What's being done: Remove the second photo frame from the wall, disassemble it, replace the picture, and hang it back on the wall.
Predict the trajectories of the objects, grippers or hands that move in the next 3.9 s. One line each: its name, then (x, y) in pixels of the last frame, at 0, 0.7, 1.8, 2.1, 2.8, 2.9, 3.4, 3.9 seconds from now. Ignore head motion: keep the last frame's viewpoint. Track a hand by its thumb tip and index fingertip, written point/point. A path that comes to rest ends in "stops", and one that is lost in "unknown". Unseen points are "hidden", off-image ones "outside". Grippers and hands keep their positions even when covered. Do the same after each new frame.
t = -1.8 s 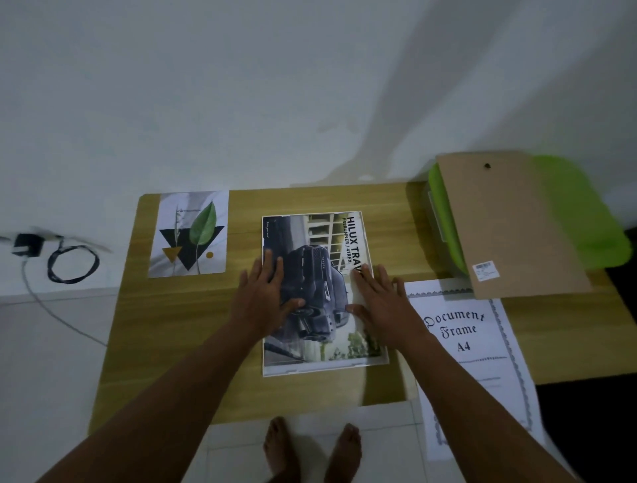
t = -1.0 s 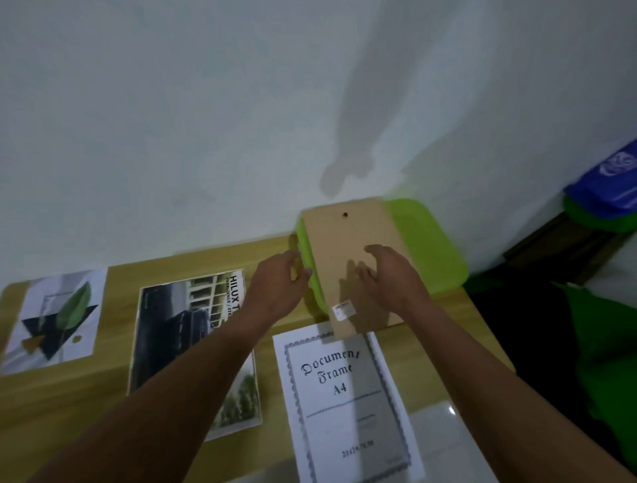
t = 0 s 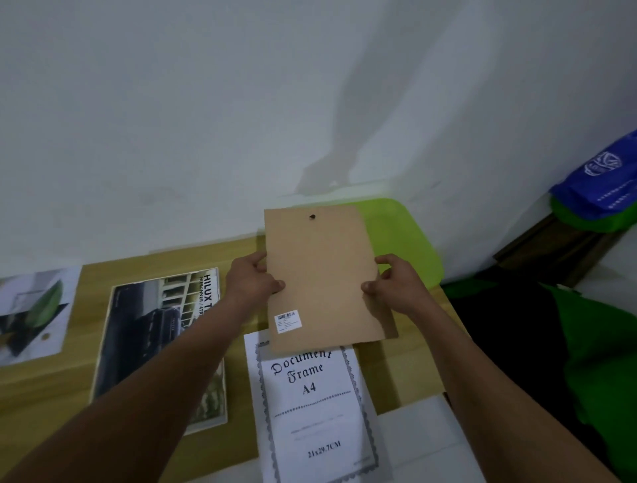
large brown backing board with barcode sticker: (323, 279) (142, 339) (162, 361) stops
left hand: (284, 288)/(264, 254) (85, 366)/(70, 322) (125, 380)/(101, 333) (132, 359)/(102, 326) (132, 339)/(106, 319) (133, 339)/(107, 320) (130, 340)/(108, 314) (133, 350)/(109, 314)
right hand: (363, 285)/(375, 261) (179, 360)/(204, 311) (188, 364)/(214, 330) (187, 358)/(218, 327) (193, 333)/(220, 309) (185, 334)/(219, 311) (180, 334)/(220, 306) (178, 345)/(217, 301)

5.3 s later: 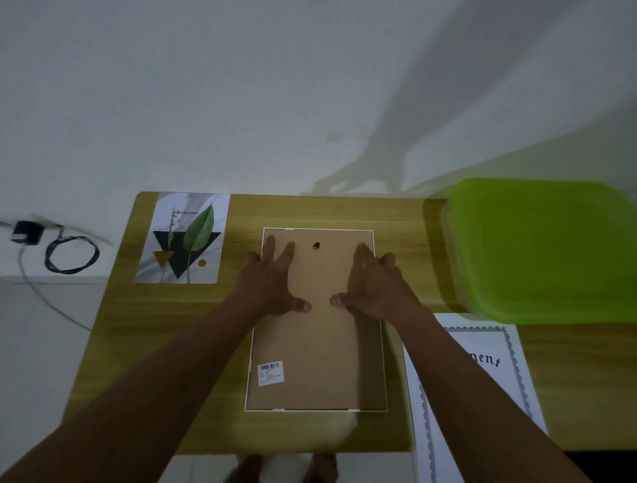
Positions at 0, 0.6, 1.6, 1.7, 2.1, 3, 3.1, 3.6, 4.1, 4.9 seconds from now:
large brown backing board with barcode sticker: (317, 317) (317, 316) (315, 319) (315, 318) (315, 319) (313, 317) (313, 317) (316, 310) (327, 300) hidden
large white photo frame: (317, 317) (317, 317) (317, 317) (317, 317) (317, 317) (313, 315) (313, 315) (316, 306) (324, 292) hidden
left hand: (312, 307)/(291, 239) (259, 358)/(257, 266) (252, 356)/(257, 265) (252, 356)/(257, 265) (253, 355)/(257, 264) (269, 361)/(255, 284) (268, 360)/(255, 280) (263, 328)/(260, 275) (259, 330)/(242, 234) unknown
right hand: (332, 302)/(362, 245) (340, 278)/(356, 229) (339, 274)/(359, 245) (338, 276)/(358, 246) (340, 268)/(347, 234) (359, 302)/(376, 266) (357, 302)/(372, 277) (369, 300)/(382, 260) (398, 274)/(411, 247) unknown

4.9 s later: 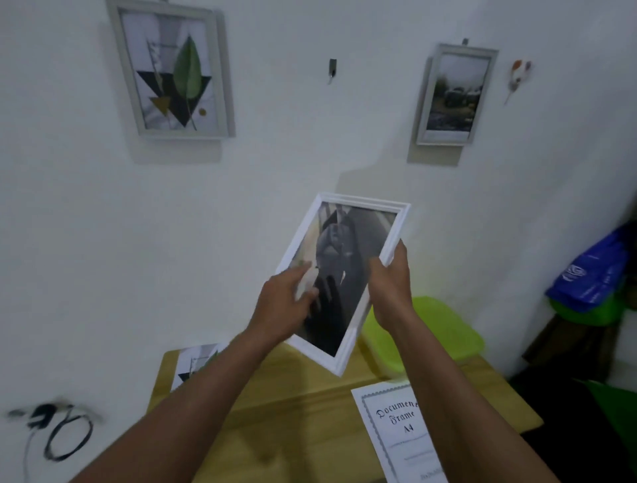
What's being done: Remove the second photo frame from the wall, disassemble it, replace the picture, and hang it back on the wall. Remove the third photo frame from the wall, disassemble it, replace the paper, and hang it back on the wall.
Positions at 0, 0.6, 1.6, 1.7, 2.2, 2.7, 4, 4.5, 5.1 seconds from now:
large white photo frame: (338, 274) (330, 206) (335, 142) (336, 139) (334, 138) (333, 139) stops
dark car brochure picture: (338, 274) (329, 208) (332, 144) (333, 141) (332, 140) stops
left hand: (318, 286)/(313, 259) (291, 193)/(275, 144) (298, 136)/(291, 95) (299, 133)/(291, 92) (296, 132)/(288, 92) (295, 133)/(286, 93) (297, 135)/(283, 96) (321, 116)/(303, 89) (424, 107)/(411, 99)
right hand: (372, 259)/(387, 233) (371, 191)/(391, 148) (365, 127)/(382, 96) (365, 125)/(381, 93) (365, 124)/(382, 92) (363, 125)/(383, 92) (368, 128)/(381, 106) (384, 119)/(395, 98) (472, 113)/(476, 108)

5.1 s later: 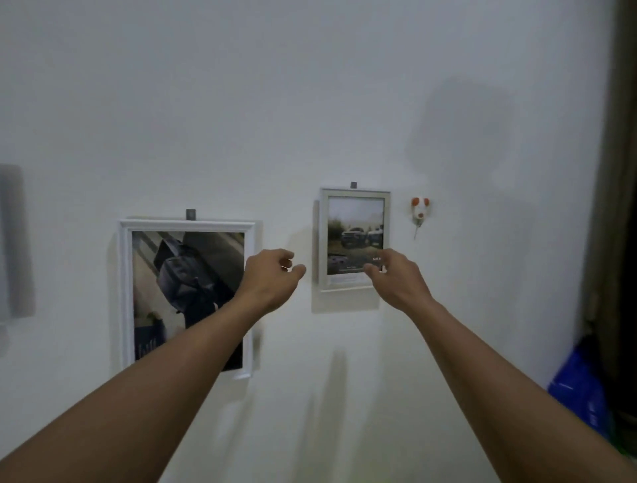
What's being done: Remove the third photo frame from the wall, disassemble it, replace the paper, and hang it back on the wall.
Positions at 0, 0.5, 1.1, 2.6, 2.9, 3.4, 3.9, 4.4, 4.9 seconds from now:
small grey photo frame: (355, 239) (358, 238) (357, 235) outside outside outside outside outside outside
picture of two pickup trucks: (355, 239) (358, 238) (357, 235) outside outside hidden hidden hidden hidden
left hand: (303, 262)/(291, 250) (327, 251)/(319, 232) (318, 248)/(317, 220) outside outside outside outside outside outside
right hand: (367, 264)/(374, 255) (385, 247)/(392, 234) (386, 245)/(387, 232) outside outside outside outside outside outside

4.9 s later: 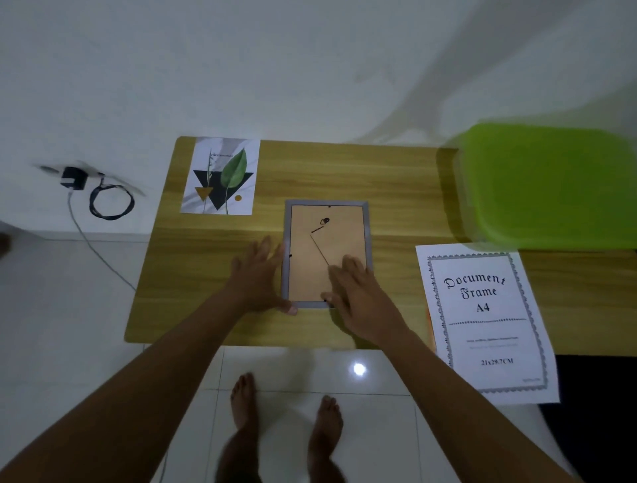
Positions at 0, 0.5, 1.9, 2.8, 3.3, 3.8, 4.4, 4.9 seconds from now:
right hand: (331, 292)/(334, 271) (329, 305)/(324, 302) (295, 248)/(315, 220) (289, 247)/(314, 221) (313, 225)/(322, 211) (330, 205)/(335, 201) (336, 196)/(336, 203) (320, 265)/(339, 248)

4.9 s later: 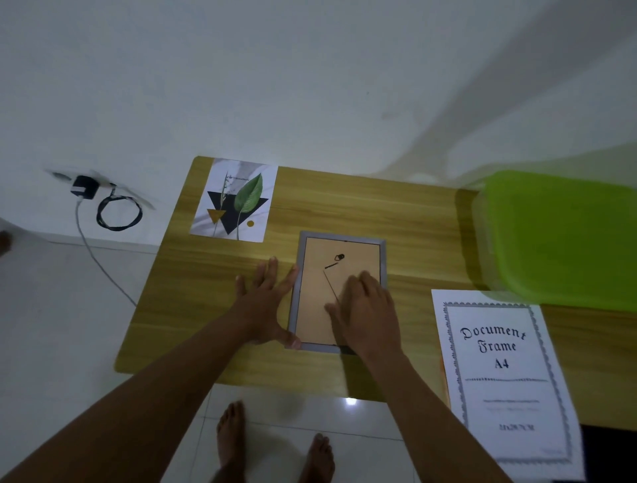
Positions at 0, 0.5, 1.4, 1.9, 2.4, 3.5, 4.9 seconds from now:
small brown backing board with stand: (336, 290) (342, 281) (422, 229) stops
picture of two pickup trucks: hidden hidden (341, 293) (340, 293) (334, 291) (347, 260) (490, 359)
left hand: (300, 347)/(296, 264) (295, 351)/(295, 264) (301, 349)/(292, 262) (298, 347)/(295, 263) (304, 335)/(297, 262) (320, 247)/(315, 216) (455, 364)/(458, 320)
right hand: (330, 304)/(351, 286) (343, 284)/(359, 271) (416, 239)/(420, 234) (348, 290)/(362, 261) (342, 297)/(358, 263) (311, 297)/(338, 259) (529, 387)/(536, 344)

